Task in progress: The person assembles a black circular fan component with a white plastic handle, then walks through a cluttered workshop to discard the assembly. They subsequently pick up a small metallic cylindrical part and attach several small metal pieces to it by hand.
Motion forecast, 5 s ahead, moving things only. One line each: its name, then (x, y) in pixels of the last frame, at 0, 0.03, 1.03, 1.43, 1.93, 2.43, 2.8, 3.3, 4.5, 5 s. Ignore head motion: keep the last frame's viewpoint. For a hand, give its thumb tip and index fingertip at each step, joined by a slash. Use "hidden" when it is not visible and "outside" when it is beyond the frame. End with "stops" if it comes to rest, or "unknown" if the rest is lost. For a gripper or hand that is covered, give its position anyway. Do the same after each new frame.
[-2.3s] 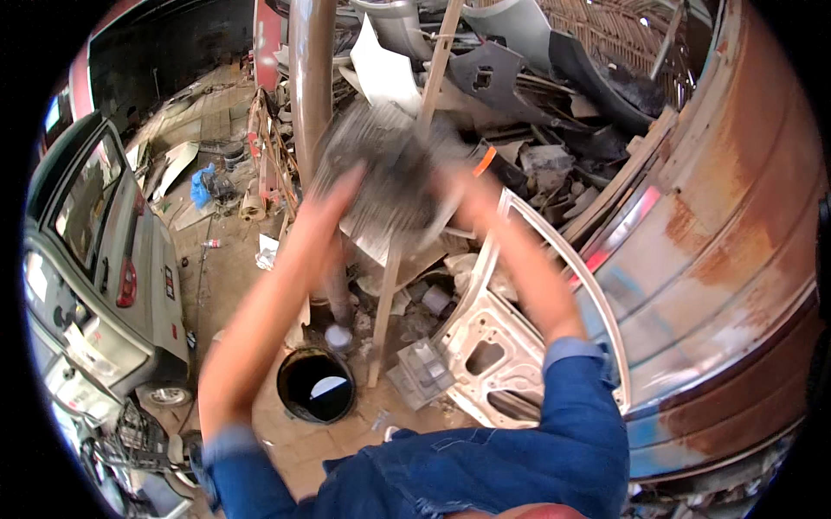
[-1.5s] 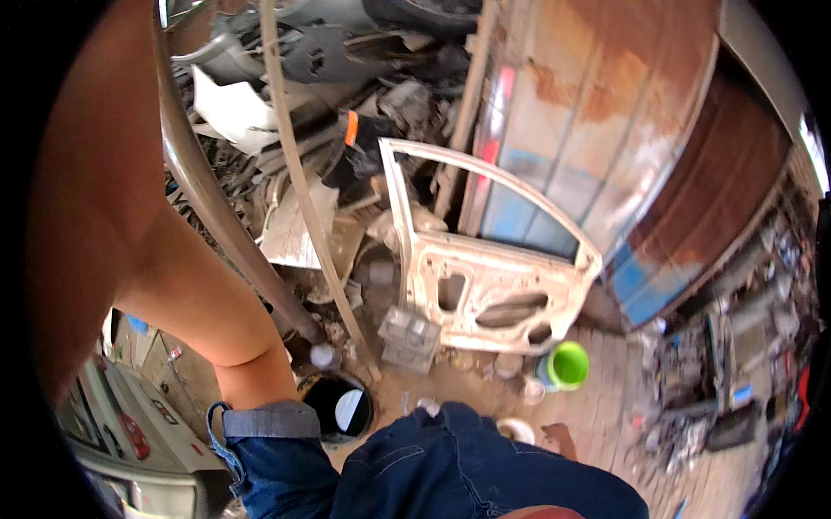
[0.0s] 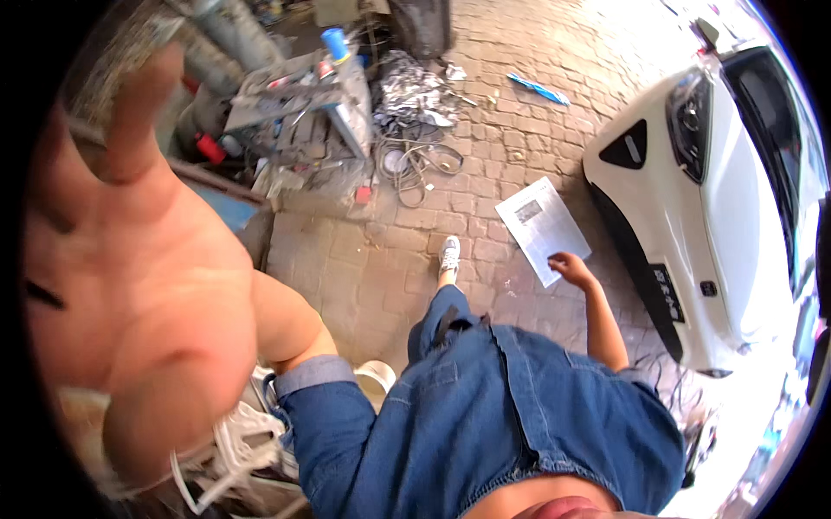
left hand: (184, 341)/(125, 304) (184, 208)/(141, 155) (461, 76)/(460, 80) (465, 21)/(467, 21) outside (561, 9)/(560, 9) outside outside (680, 17)/(680, 17) (707, 30)/(705, 31)
right hand: (550, 265)/(551, 263) (552, 255)/(552, 255) (602, 88)/(600, 93) (611, 97)/(611, 97) (641, 76)/(639, 78) (661, 38)/(660, 41) (668, 49)/(666, 50) (687, 37)/(686, 38) (727, 56)/(726, 57) (732, 65)/(732, 66)

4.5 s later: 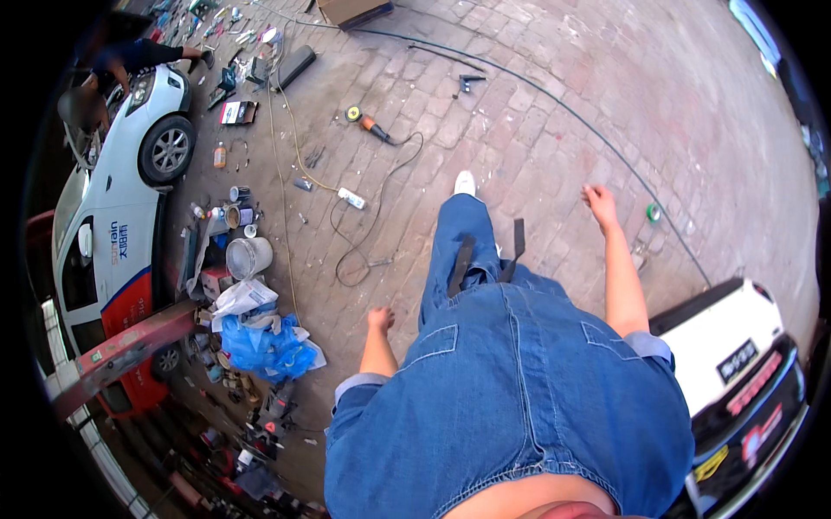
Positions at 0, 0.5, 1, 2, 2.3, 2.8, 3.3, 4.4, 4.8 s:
left hand: (389, 304)/(392, 306) (402, 75)/(402, 80) (440, 18)/(439, 19) outside outside outside outside outside outside
right hand: (589, 190)/(587, 195) (606, 142)/(607, 150) outside outside outside outside outside outside outside

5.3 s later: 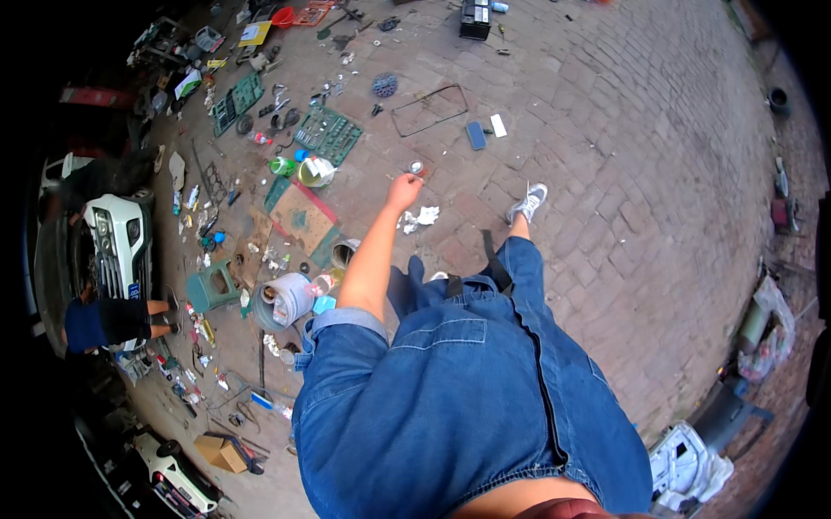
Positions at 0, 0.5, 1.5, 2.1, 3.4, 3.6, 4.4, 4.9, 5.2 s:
thin black rubber ring: hidden hidden hidden hidden hidden (410, 6) (375, 4) outside hidden
left hand: (423, 182)/(419, 184) (460, 190)/(462, 195) (481, 43)/(479, 48) (455, 28)/(457, 33) outside outside outside outside outside
right hand: (558, 354)/(555, 357) (649, 117)/(645, 121) outside/(598, 3) outside (396, 1)/outside (395, 3)/outside outside/(378, 0) outside outside

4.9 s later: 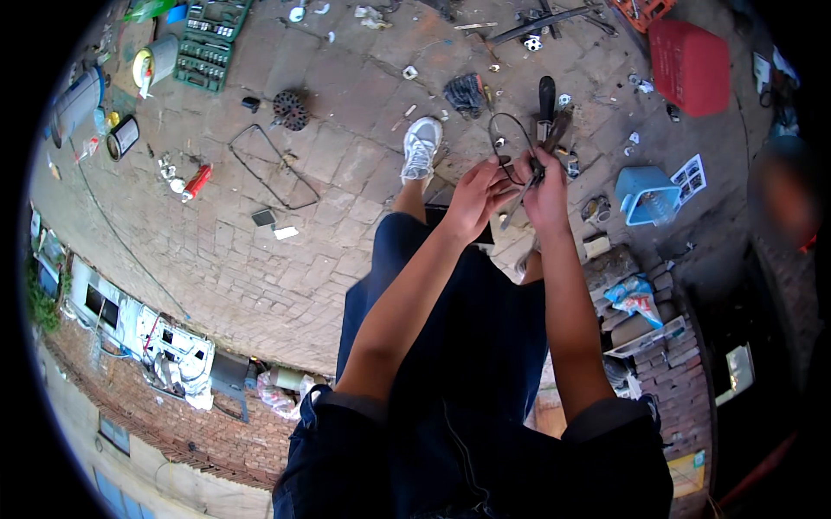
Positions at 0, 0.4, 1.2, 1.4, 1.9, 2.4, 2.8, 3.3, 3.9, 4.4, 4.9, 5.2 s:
bunch of dark-handled screwdrivers: (548, 127) (492, 137) outside outside outside outside outside outside hidden hidden hidden hidden
thin black rubber ring: (510, 145) hidden hidden hidden (358, 104) stops
hammer with dark handle: (527, 29) (527, 29) (527, 29) (527, 29) (535, 49) outside outside outside stops
flat dark pry bar: (548, 17) (548, 17) (548, 17) (548, 17) (548, 17) (548, 17) (548, 17) (548, 17) (548, 17) (548, 17) (537, 10) (532, 7)
slim chrome wrench: (597, 23) (597, 23) (597, 23) (597, 23) (597, 23) (597, 23) (597, 23) (597, 23) (597, 23) (594, 29) outside (542, 6)
left hand: (491, 161)/(506, 163) (421, 188)/(428, 191) (407, 54)/(414, 68) (404, 43)/(393, 56) (423, 32)/(407, 34) (426, 12)/(410, 15) (407, 0)/(392, 3) (399, 2)/(388, 1) (416, 19)/(415, 5) (421, 33)/(420, 22) (434, 40)/(433, 31) (437, 36)/(437, 30)
right hand: (538, 150)/(531, 154) (495, 163)/(489, 162) (415, 124)/(428, 104) (447, 83)/(445, 93) (512, 50)/(504, 58) outside outside outside outside (575, 28)/(570, 35) outside outside

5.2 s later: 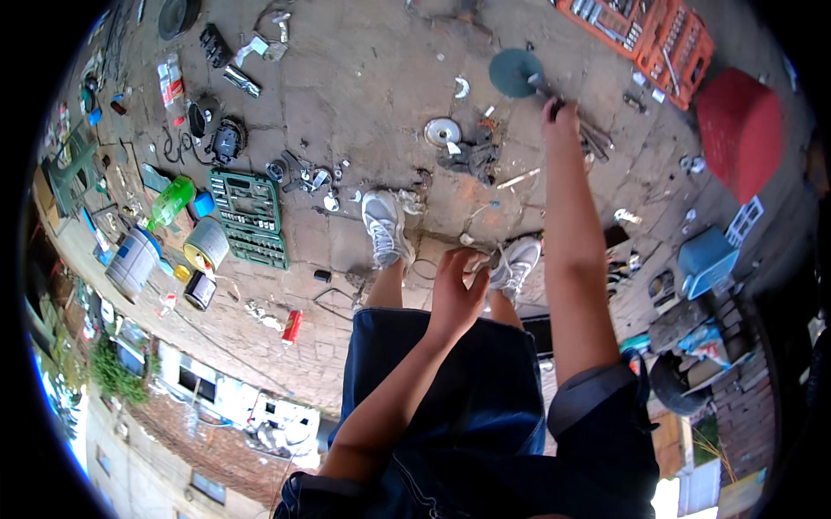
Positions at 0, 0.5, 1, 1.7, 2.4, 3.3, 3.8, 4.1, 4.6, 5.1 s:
flat dark pry bar: (569, 117) (461, 0) hidden hidden hidden outside stops
slim chrome wrench: (580, 125) outside hidden hidden hidden hidden hidden hidden hidden hidden
cylindrical metal tensioner pulley: (277, 170) (277, 170) (277, 170) (277, 170) (277, 170) (277, 170) (284, 160) (290, 161) (296, 155) (325, 302)
left hand: (485, 271)/(484, 257) (475, 259)/(473, 247) (478, 273)/(478, 260) (474, 269)/(473, 260) (458, 287)/(461, 275) (447, 289)/(454, 280) (455, 300)/(466, 287) (433, 290)/(437, 276) (427, 278)/(425, 266) (343, 280)/(350, 269)
right hand: (572, 98)/(561, 95) (461, 6)/(472, 18) (503, 107)/(522, 115) (461, 141)/(464, 142) (337, 165)/(334, 155) (352, 186)/(347, 183) (290, 157)/(293, 142) (298, 152)/(300, 139) (302, 146)/(296, 129) (364, 300)/(346, 279)

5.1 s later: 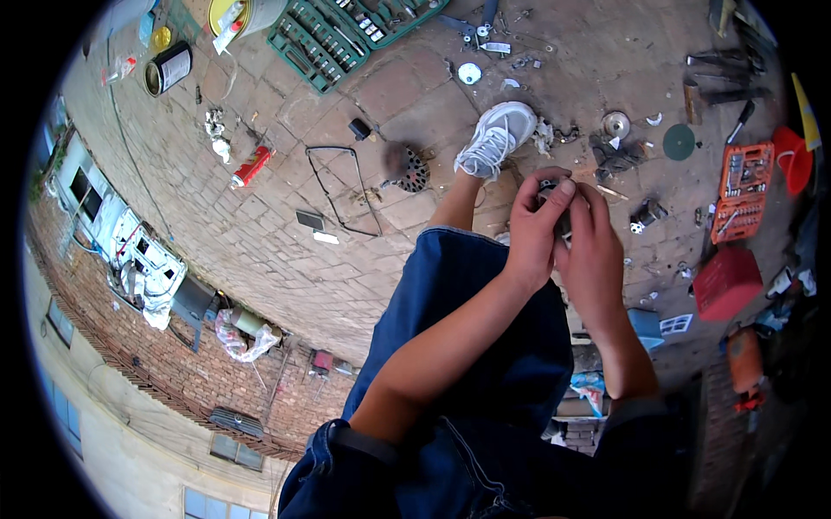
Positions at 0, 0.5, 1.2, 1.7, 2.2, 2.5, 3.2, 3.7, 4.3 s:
cylindrical metal tensioner pulley: (552, 201) (517, 190) (544, 181) (569, 198) (570, 194) (577, 203) (602, 229) (611, 240) (624, 246)
small silver disc-shaped part: (469, 74) (469, 74) (469, 74) (469, 74) (464, 75) (547, 87) (617, 115) (641, 177) (627, 244)
round dished metal plate: (615, 125) (615, 125) (615, 125) (615, 125) (615, 125) (615, 125) (605, 121) (631, 168) (647, 230)
dark grey work glove: (614, 157) (614, 157) (614, 157) (614, 157) (614, 157) (614, 157) (614, 157) (596, 127) (616, 104)
left hand: (568, 189)/(565, 181) (482, 157)/(505, 171) (498, 160)/(519, 176) (528, 170)/(540, 184) (533, 171)/(542, 188) (541, 176)/(551, 193) (576, 197)/(578, 211) (589, 202)/(597, 208) (602, 221)/(615, 208)
right hand: (562, 222)/(569, 190) (508, 88)/(515, 82) (506, 73)/(512, 62) (473, 78)/(480, 68) (463, 83)/(474, 75) (540, 90)/(555, 97) (599, 122)/(624, 115) (631, 174)/(639, 168) (618, 239)/(638, 228)

